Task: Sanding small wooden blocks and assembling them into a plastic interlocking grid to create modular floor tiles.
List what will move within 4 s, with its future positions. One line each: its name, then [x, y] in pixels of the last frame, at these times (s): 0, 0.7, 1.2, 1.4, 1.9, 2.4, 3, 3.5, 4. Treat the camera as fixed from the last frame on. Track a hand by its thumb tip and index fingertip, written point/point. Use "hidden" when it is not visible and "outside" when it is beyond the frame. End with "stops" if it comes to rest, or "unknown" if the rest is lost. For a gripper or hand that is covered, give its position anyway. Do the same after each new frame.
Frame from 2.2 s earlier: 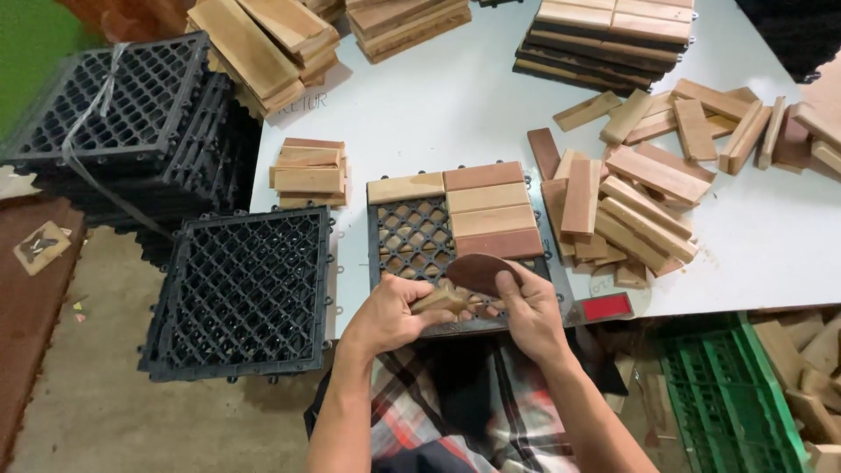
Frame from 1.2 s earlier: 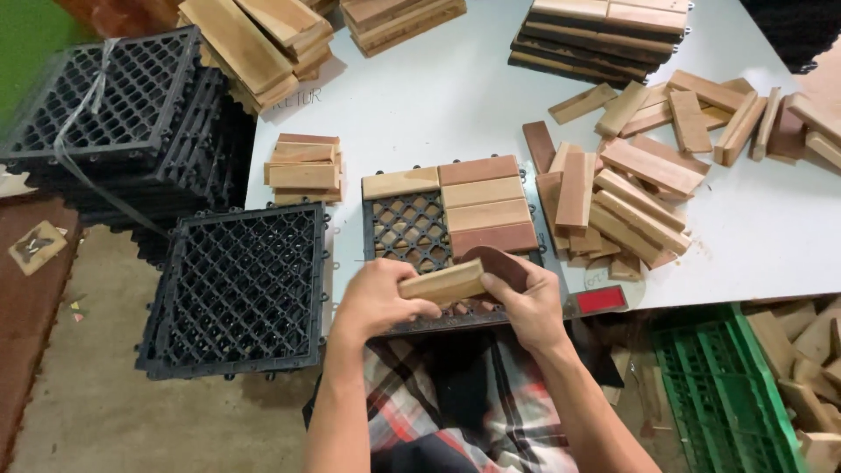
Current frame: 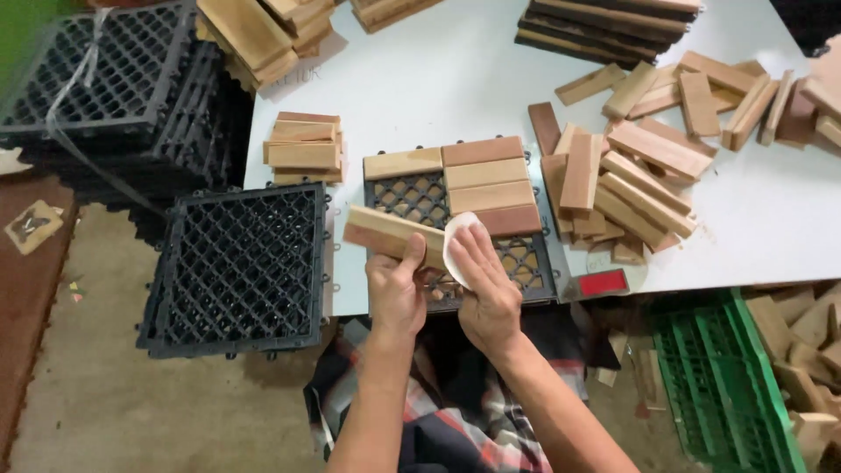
round maroon sandpaper disc with white back: [461, 250] [469, 258] [454, 280] [438, 292] [447, 317] [457, 344] [457, 344] [458, 327] [459, 307]
two-tone tan and reddish wooden slat: [397, 238] [429, 287] [365, 225] [398, 241] [497, 252] stops
left hand: [421, 237]/[424, 247] [456, 274]/[457, 262] [375, 220]/[376, 216] [411, 235]/[419, 237] [478, 259]/[480, 264] [469, 273]/[447, 243] [471, 276]/[450, 244] [465, 269]/[452, 239] [452, 264]/[466, 267]
right hand: [461, 265]/[447, 244] [486, 254]/[474, 221] [475, 292]/[466, 273] [461, 262]/[449, 248] [533, 273]/[544, 241] [529, 263]/[535, 242] [511, 294]/[506, 296] [457, 364]/[457, 360] [489, 312]/[483, 312]

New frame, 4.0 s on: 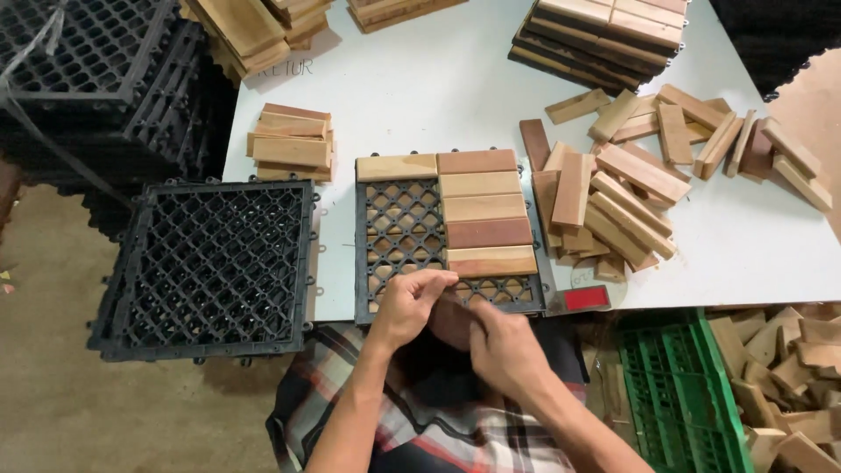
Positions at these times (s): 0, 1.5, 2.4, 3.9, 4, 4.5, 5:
round maroon sandpaper disc with white back: [451, 319] [500, 245] [500, 245] [500, 245] [500, 245] [597, 253] [536, 281]
light brown wooden slat: [572, 189] [565, 234] [497, 293] [493, 290] [493, 291] [502, 291] [482, 293]
left hand: [446, 276]/[458, 280] [503, 277]/[461, 216] [468, 310]/[454, 287] [491, 305]/[467, 255] [495, 311]/[471, 255] [521, 316]/[510, 272] [520, 308]/[512, 281]
right hand: [479, 326]/[473, 325] [597, 250]/[595, 245] [522, 302]/[545, 284] [504, 287]/[527, 267] [494, 284]/[529, 233] [636, 248]/[616, 255] [522, 293]/[539, 284]

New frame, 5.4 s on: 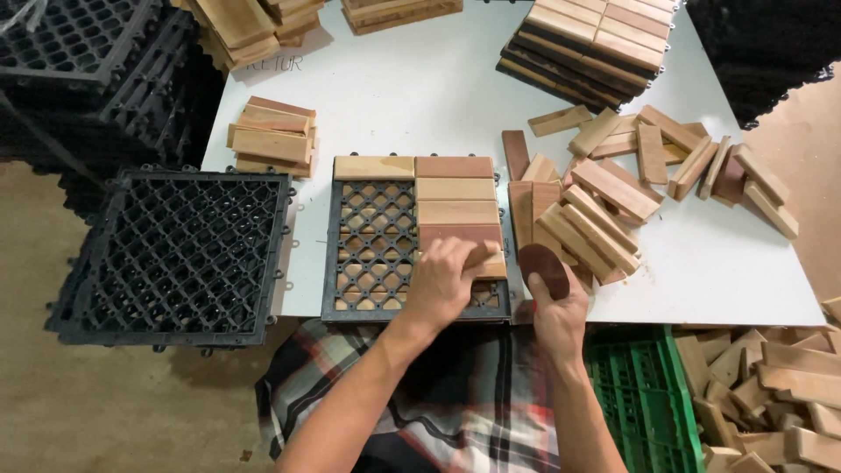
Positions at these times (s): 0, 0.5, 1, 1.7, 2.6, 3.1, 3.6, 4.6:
round maroon sandpaper disc with white back: [543, 272] [499, 206] [480, 191] hidden [489, 193] [492, 189] [497, 183] [496, 195]
light brown wooden slat: [473, 256] [448, 244] [454, 245] [443, 268] [456, 246] [450, 266] [457, 249] [453, 241]
left hand: [482, 274]/[478, 258] [476, 230]/[466, 237] [476, 243]/[463, 238] [461, 235]/[453, 243] [473, 244]/[455, 251] [472, 253]/[454, 253] [480, 246]/[470, 239] [466, 247]/[453, 252]
right hand: [529, 272]/[533, 257] [495, 204]/[496, 181] [485, 170]/[481, 197] [451, 214]/[445, 206] [492, 188]/[487, 194] [461, 227]/[456, 220] [502, 184]/[486, 183] [504, 195]/[482, 193]

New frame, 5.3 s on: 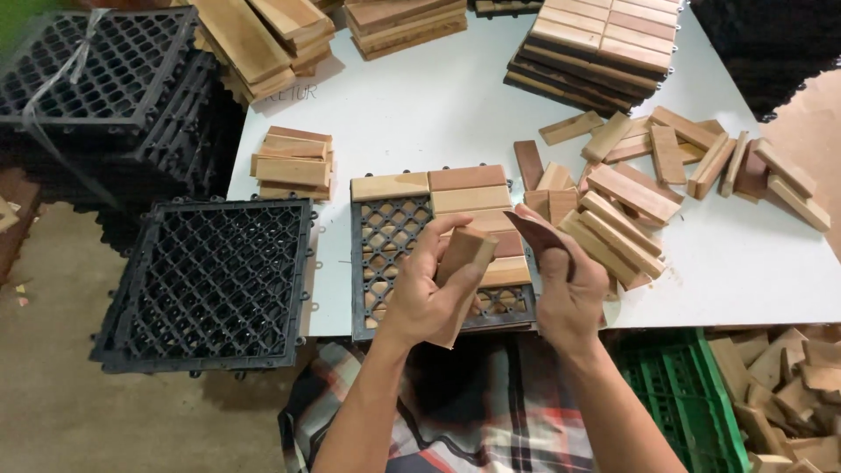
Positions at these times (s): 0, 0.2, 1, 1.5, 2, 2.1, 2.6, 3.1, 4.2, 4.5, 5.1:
round maroon sandpaper disc with white back: [539, 240] [479, 240] [506, 220] [496, 224] [487, 229] [463, 257] [525, 255] [477, 232] [571, 226] [553, 221] [498, 234]
light brown wooden slat: [459, 284] [443, 292] [457, 290] [457, 308] [447, 296] [447, 304] [450, 290] [444, 278] [482, 286] [489, 309] [468, 287]
left hand: [481, 271]/[473, 221] [457, 274]/[456, 227] [462, 272]/[470, 262] [440, 262]/[465, 258] [434, 252]/[460, 238] [438, 246]/[467, 234] [446, 261]/[463, 234] [450, 252]/[459, 238] [473, 304]/[466, 270] [494, 334]/[481, 311] [481, 298]/[476, 285]
right hand: [546, 242]/[516, 220] [499, 274]/[472, 255] [510, 217]/[491, 193] [469, 281]/[455, 245] [490, 259]/[484, 222] [453, 275]/[452, 239] [544, 267]/[526, 235] [483, 269]/[469, 237] [620, 239]/[583, 212] [600, 234]/[576, 212] [515, 221]/[494, 217]

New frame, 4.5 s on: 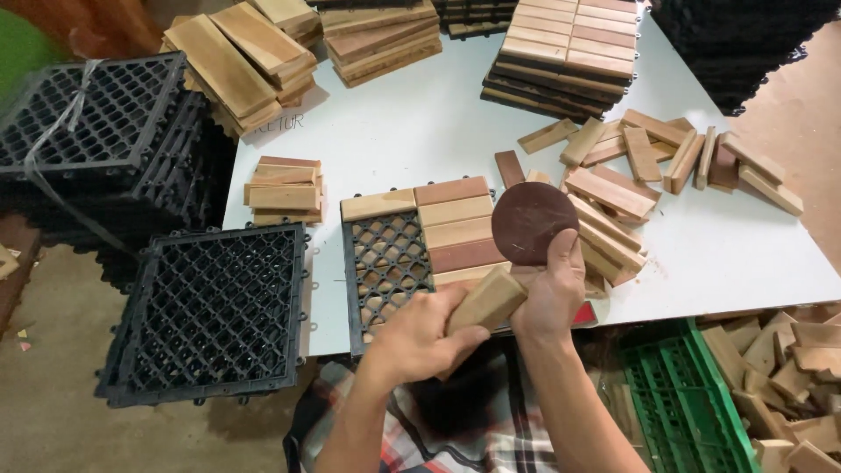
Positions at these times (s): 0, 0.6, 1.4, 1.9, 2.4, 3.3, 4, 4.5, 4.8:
round maroon sandpaper disc with white back: [534, 223] [485, 240] [459, 256] [454, 249] [431, 301] [478, 272] [408, 246] [431, 221] [426, 235]
light brown wooden slat: [480, 310] [459, 292] [452, 299] [445, 300] [435, 295] [415, 287] [389, 291] [357, 307] [353, 307]
left hand: [485, 334]/[473, 314] [471, 301]/[467, 289] [449, 314]/[452, 287] [431, 318]/[443, 293] [439, 291]/[447, 277] [430, 300]/[429, 280] [401, 291]/[403, 292] [376, 296]/[379, 289] [370, 298]/[373, 297]
right hand: [578, 232]/[555, 213] [499, 226]/[479, 224] [455, 255]/[441, 257] [444, 243]/[439, 247] [437, 335]/[413, 311] [483, 294]/[462, 266] [404, 272]/[383, 255] [437, 229]/[407, 210] [439, 246]/[418, 232]

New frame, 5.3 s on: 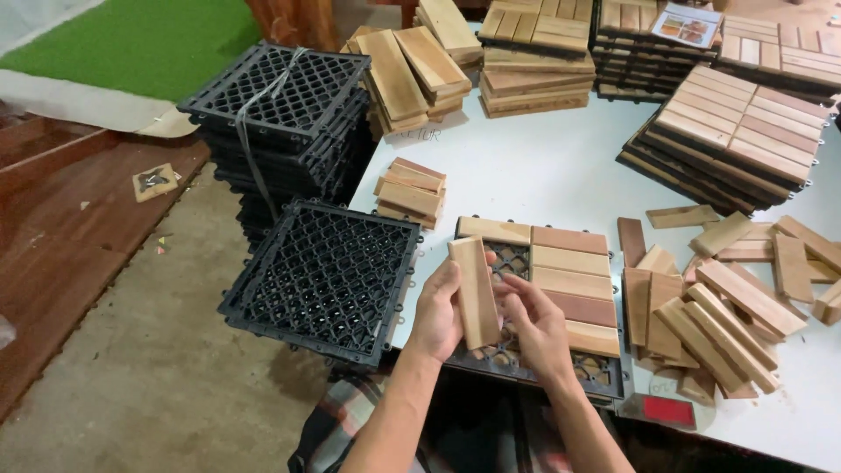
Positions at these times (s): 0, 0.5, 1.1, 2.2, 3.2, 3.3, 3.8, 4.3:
round maroon sandpaper disc with white back: [501, 296] [488, 304] [472, 313] stops
light brown wooden slat: [474, 292] [538, 318] [567, 363] [577, 358] [570, 355] stops
left hand: [464, 263]/[487, 245] [500, 321]/[495, 290] [531, 370]/[517, 350] [576, 371]/[549, 311] [573, 366]/[550, 308] [573, 367]/[550, 309] [588, 348]/[558, 289] [586, 315]/[562, 268]
right hand: [506, 296]/[500, 273] [554, 348]/[566, 305] [592, 390]/[598, 358] [576, 377]/[610, 339] [559, 376]/[598, 332] [560, 376]/[597, 333] [559, 378]/[593, 320] [599, 333]/[601, 287]

